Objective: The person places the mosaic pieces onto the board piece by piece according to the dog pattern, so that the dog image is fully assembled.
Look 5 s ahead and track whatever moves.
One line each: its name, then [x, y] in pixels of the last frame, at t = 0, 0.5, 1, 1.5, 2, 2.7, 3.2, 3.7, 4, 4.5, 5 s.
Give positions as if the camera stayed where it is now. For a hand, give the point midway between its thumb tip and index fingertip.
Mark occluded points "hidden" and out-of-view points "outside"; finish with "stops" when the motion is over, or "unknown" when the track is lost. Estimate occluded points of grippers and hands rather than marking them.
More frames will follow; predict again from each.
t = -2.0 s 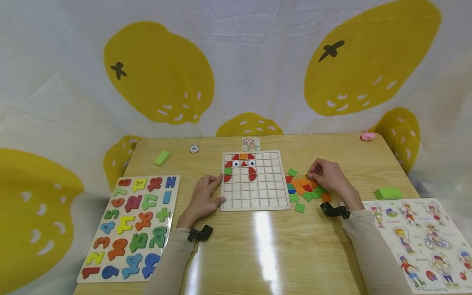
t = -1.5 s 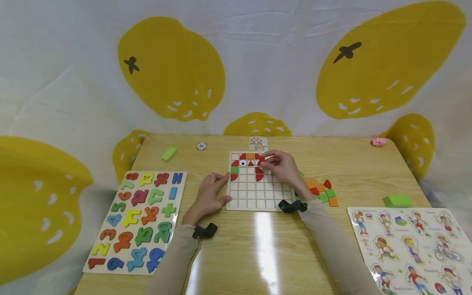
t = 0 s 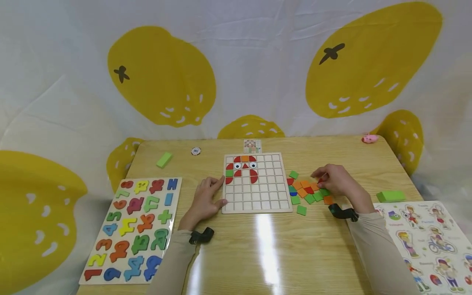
red quarter-circle tile: [322, 184] [322, 185] [310, 181] [308, 179] [245, 175] [237, 178] stops
orange square tile: hidden hidden [305, 175] [305, 175] [305, 175] [305, 175] [306, 175] [307, 175] [312, 174] [314, 169] [261, 170]
right hand: [315, 180] [322, 187] [318, 183] [310, 180] [246, 177] [236, 182] [269, 170] [304, 174] [310, 175] [312, 168] [261, 172]

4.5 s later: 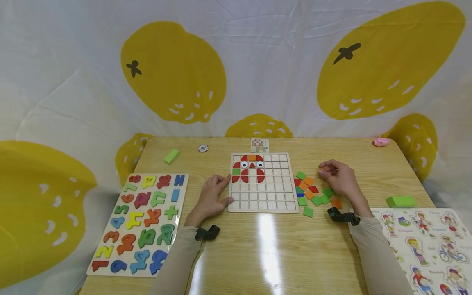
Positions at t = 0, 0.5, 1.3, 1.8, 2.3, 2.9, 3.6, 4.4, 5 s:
orange square tile: [322, 170] [268, 170] [253, 178] stops
light green square tile: [301, 175] [301, 175] [301, 175] [301, 172] [301, 169] [255, 186] stops
light green square tile: [328, 192] [328, 192] [328, 192] [328, 192] [328, 192] [328, 192] [328, 192] [328, 192] [327, 180]
right hand: [320, 170] [268, 172] [251, 180] [291, 169] [297, 167] [252, 190] [253, 188] [318, 185] [322, 180]

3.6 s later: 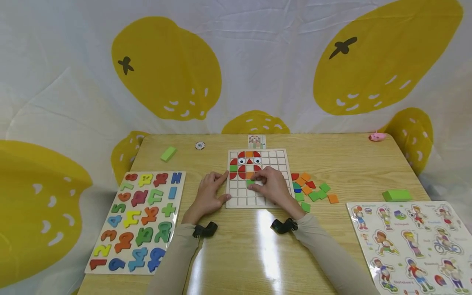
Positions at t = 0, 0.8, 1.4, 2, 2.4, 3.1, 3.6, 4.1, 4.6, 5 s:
light green square tile: [324, 188] [324, 187] [323, 175] [251, 191] stops
light green square tile: [321, 194] [321, 194] [321, 194] [321, 194] [321, 194] [323, 194] [317, 194] [287, 188] [252, 200] [250, 201]
right hand: [250, 185] [315, 181] [318, 176] [250, 195] [250, 193] [324, 194] [318, 195] [287, 190] [250, 205] [251, 203]

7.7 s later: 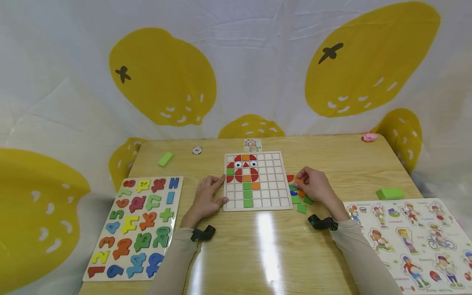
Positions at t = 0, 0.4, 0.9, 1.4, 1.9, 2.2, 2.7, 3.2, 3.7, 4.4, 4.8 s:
orange square tile: [297, 182] [273, 181] [256, 192] stops
orange square tile: [302, 193] [302, 193] [302, 193] [302, 193] [301, 193] [301, 193] [303, 192] [288, 174] [263, 184] stops
right hand: [297, 182] [272, 183] [256, 195] [256, 190] [279, 184] [303, 193] [306, 191] [289, 176] [263, 187] [325, 192] [328, 199]

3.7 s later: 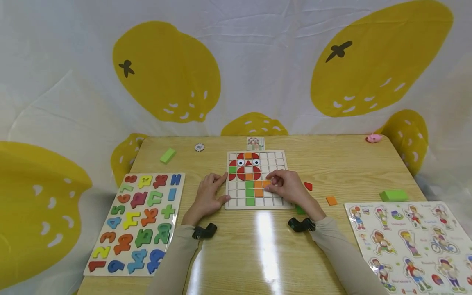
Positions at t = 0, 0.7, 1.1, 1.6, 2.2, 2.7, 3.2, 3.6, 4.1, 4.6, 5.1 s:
orange square tile: [331, 200] [331, 200] [332, 200] [275, 187] [268, 192] stops
dark green quarter-circle tile: [297, 187] [297, 187] [297, 187] [297, 187] [297, 187] [297, 187] [295, 186] [282, 176] [275, 184] stops
right hand: [266, 186] [328, 192] [331, 200] [275, 190] [268, 194] [298, 185] [297, 188] [284, 179] [275, 185] [296, 193] [299, 204]

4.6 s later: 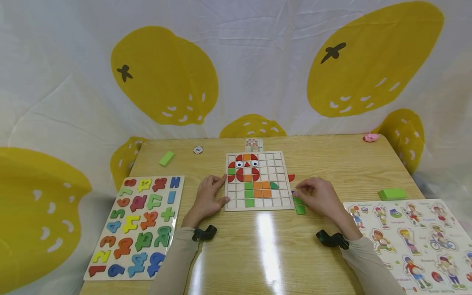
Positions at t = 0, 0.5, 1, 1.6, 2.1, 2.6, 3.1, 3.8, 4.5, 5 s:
light green square tile: [297, 200] [297, 200] [302, 202] [290, 184] [275, 192] stops
light green square tile: [300, 209] [300, 209] [300, 209] [300, 209] [300, 209] [300, 209] [303, 208] [277, 200] stops
right hand: [295, 193] [298, 204] [302, 206] [290, 185] [276, 195] [296, 203] [302, 208] [278, 203] [299, 179] [293, 179]

